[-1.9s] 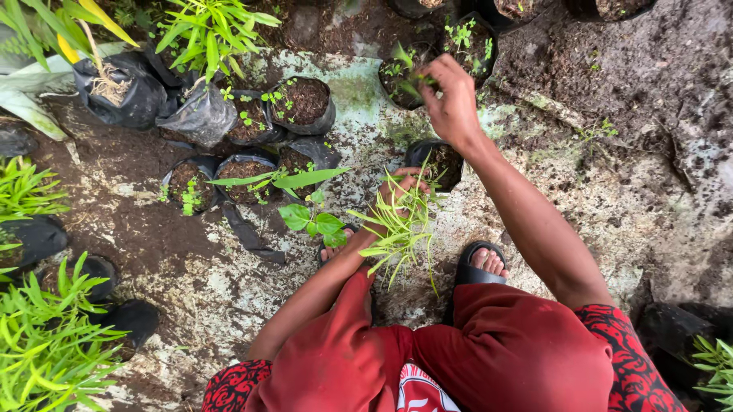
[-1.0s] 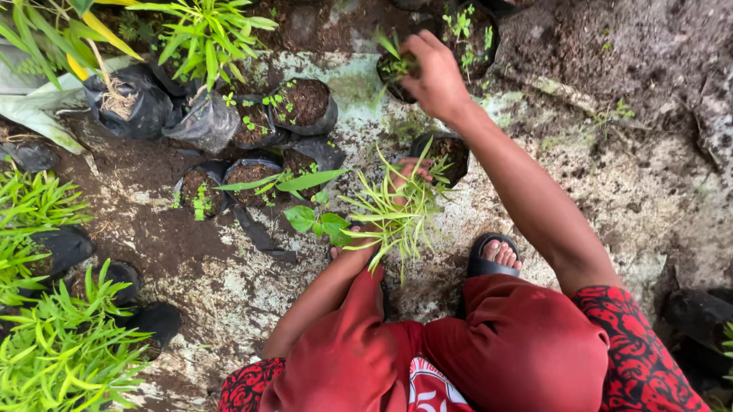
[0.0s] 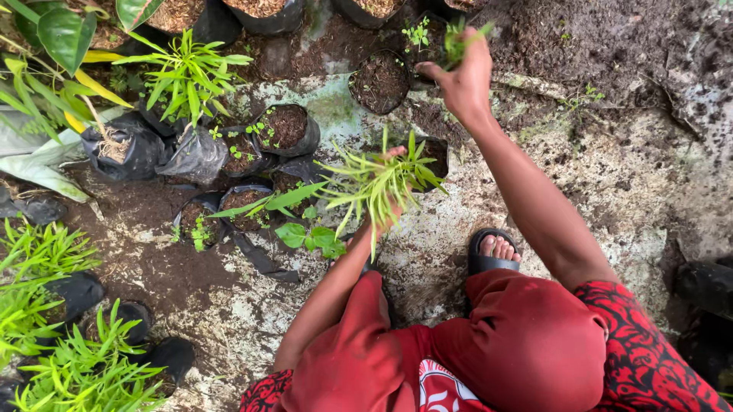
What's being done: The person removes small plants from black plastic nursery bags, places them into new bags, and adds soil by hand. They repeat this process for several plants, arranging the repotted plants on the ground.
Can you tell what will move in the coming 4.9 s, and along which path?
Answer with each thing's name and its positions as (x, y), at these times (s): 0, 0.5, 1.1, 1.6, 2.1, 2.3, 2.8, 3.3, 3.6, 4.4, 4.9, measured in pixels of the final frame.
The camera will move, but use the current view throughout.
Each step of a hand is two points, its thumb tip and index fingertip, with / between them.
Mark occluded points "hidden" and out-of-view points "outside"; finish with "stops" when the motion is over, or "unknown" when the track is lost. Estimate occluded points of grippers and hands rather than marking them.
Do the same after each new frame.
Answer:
narrow-leaved seedling in black nursery bag: (401, 174) (432, 141) stops
black nursery bag of soil: outside outside outside hidden hidden hidden hidden outside (568, 82) (511, 175) (490, 186)
bunch of small green weeds: (460, 41) (402, 18) hidden hidden outside outside (562, 60) hidden hidden hidden hidden
left hand: (412, 174)/(400, 145) (401, 184)/(382, 154) (399, 183)/(385, 161) (395, 187)/(381, 165) (389, 190)/(377, 169) (387, 189)/(374, 168) (393, 183)/(388, 179) (402, 183)/(394, 187) (393, 182)/(389, 177) (395, 166)/(383, 152) (382, 170)/(368, 156)
right hand: (428, 59)/(445, 47) (403, 43)/(412, 20) (446, 28)/(442, 48) (398, 52)/(400, 44) outside outside (575, 38)/(581, 25) outside (596, 78)/(604, 87) (493, 199)/(534, 156) (550, 42)/(629, 15)

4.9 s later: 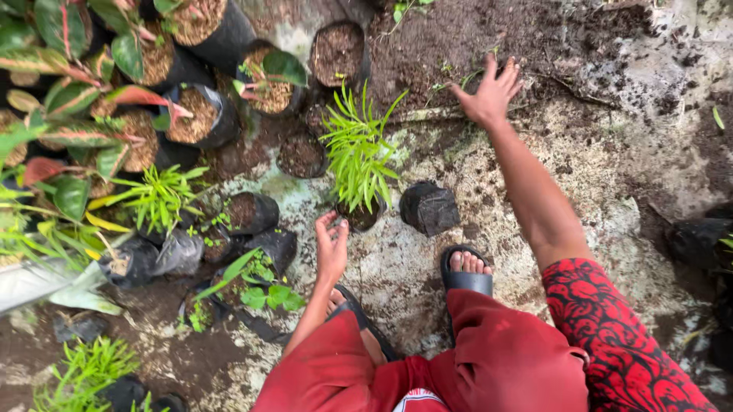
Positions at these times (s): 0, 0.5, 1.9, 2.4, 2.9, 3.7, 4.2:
black nursery bag of soil: (428, 208) (428, 208) (428, 208) (428, 208) (428, 208) (428, 202) (433, 193)
thin weed sprig: (460, 80) (484, 109) hidden hidden hidden hidden hidden
left hand: (344, 222)/(332, 213) (338, 225)/(329, 215) (336, 228)/(331, 219) (330, 243)/(325, 234) (340, 222)/(332, 213) (359, 223)/(348, 212) (361, 222)/(351, 212)
right hand: (442, 78)/(495, 37) (481, 107)/(480, 92) outside (412, 41)/(401, 36) unknown

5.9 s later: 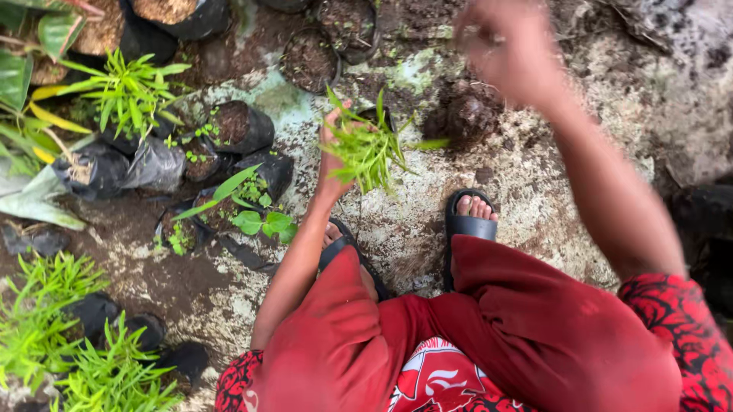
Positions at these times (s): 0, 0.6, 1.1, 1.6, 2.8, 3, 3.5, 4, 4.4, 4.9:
narrow-leaved seedling in black nursery bag: (369, 137) (379, 131) (372, 144) (373, 145) (374, 147) (372, 144) (390, 161) (388, 162) (388, 161) (398, 140)
clump of brown soil: (467, 113) (467, 113) (462, 117) (470, 108) (468, 106) (466, 104) (471, 79) stops
left hand: (376, 147)/(353, 107) (388, 134)/(381, 108) (394, 137)/(370, 116) (392, 140)/(372, 120) (391, 142)/(374, 116) (395, 144)/(380, 123) (397, 170)/(396, 155) (396, 167)/(397, 152) (394, 164)/(398, 150) (387, 144)/(385, 133)

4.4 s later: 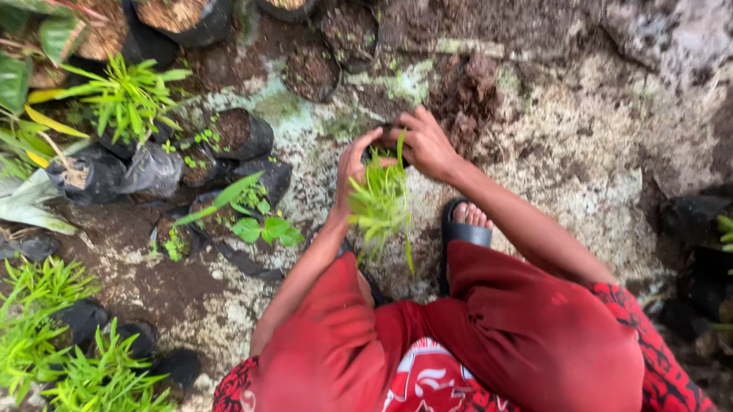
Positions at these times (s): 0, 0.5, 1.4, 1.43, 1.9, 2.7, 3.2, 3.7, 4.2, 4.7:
narrow-leaved seedling in black nursery bag: (385, 169) (395, 149) (419, 155) (419, 153) (376, 146) (383, 152) (400, 152) (405, 150) (403, 157) (404, 147)
left hand: (391, 172)/(395, 159) (383, 153)/(382, 142) (411, 156)/(405, 135) (409, 155)/(402, 132) (374, 140)/(379, 111) (393, 149)/(386, 118) (380, 164)/(379, 149) (397, 166)/(374, 142) (390, 175)/(365, 142) (373, 157)/(360, 143)
right hand: (399, 148)/(388, 140) (415, 171)/(418, 161) (456, 167)/(455, 141) (457, 166)/(457, 142) (440, 162)/(437, 148) (413, 160)/(419, 146) (420, 161)/(420, 142) (416, 167)/(418, 147) (421, 187)/(417, 163) (430, 158)/(433, 145)

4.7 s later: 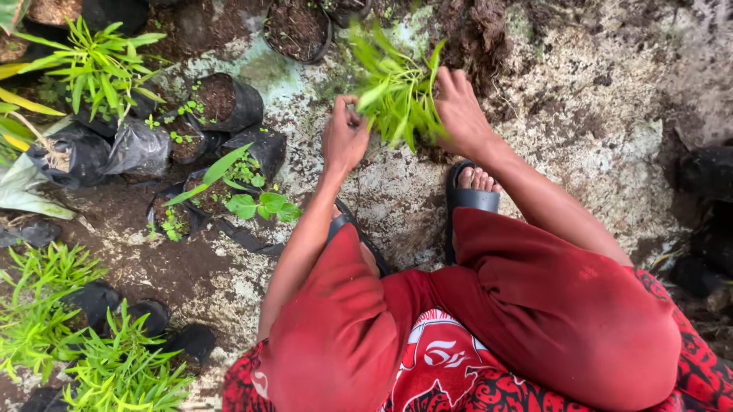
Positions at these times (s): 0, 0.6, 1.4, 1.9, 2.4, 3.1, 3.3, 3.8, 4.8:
narrow-leaved seedling in black nursery bag: (403, 105) (400, 105) (383, 130) (382, 136) (390, 131) (398, 118) (402, 125) (412, 157) (398, 113)
left hand: (371, 119)/(356, 104) (389, 133)/(372, 96) (382, 134)/(386, 122) (383, 132)/(388, 126) (386, 125)/(384, 113) (372, 107)/(376, 88) (392, 116)/(390, 97) (400, 140)/(414, 131) (386, 120)/(377, 79)
right hand: (432, 117)/(435, 102) (444, 136)/(432, 103) (446, 133)/(438, 112) (415, 123)/(401, 101) (424, 127)/(413, 110) (420, 105)/(422, 90) (414, 124)/(417, 105) (412, 150)/(421, 119) (443, 104)/(440, 90)

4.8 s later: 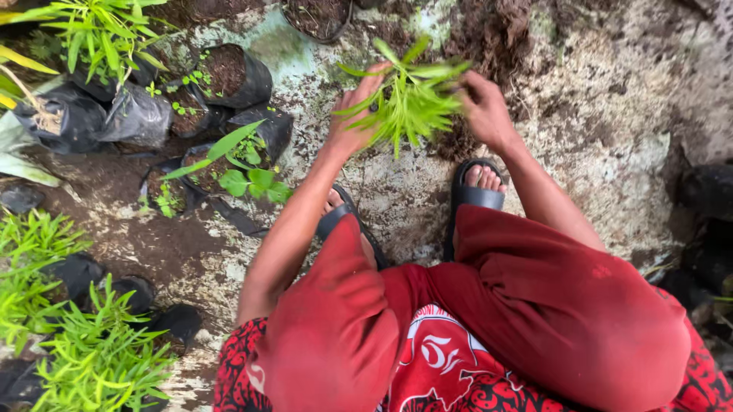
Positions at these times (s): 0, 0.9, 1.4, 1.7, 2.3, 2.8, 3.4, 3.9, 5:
narrow-leaved seedling in black nursery bag: (408, 105) (409, 125) (401, 137) (402, 135) (406, 129) (407, 120) (418, 124) (404, 107) (400, 112)
left hand: (395, 111)/(390, 68) (398, 128)/(405, 120) (394, 133)/(405, 131) (392, 136)/(407, 129) (392, 124)/(407, 106) (394, 121)/(393, 77) (414, 125)/(406, 81) (391, 70)/(410, 60) (385, 121)/(388, 73)
right hand: (453, 101)/(451, 86) (464, 119)/(461, 103) (424, 118)/(409, 92) (425, 120)/(417, 99) (429, 116)/(425, 104) (441, 123)/(440, 105) (444, 153)/(434, 129) (458, 132)/(454, 116) (443, 120)/(440, 102)

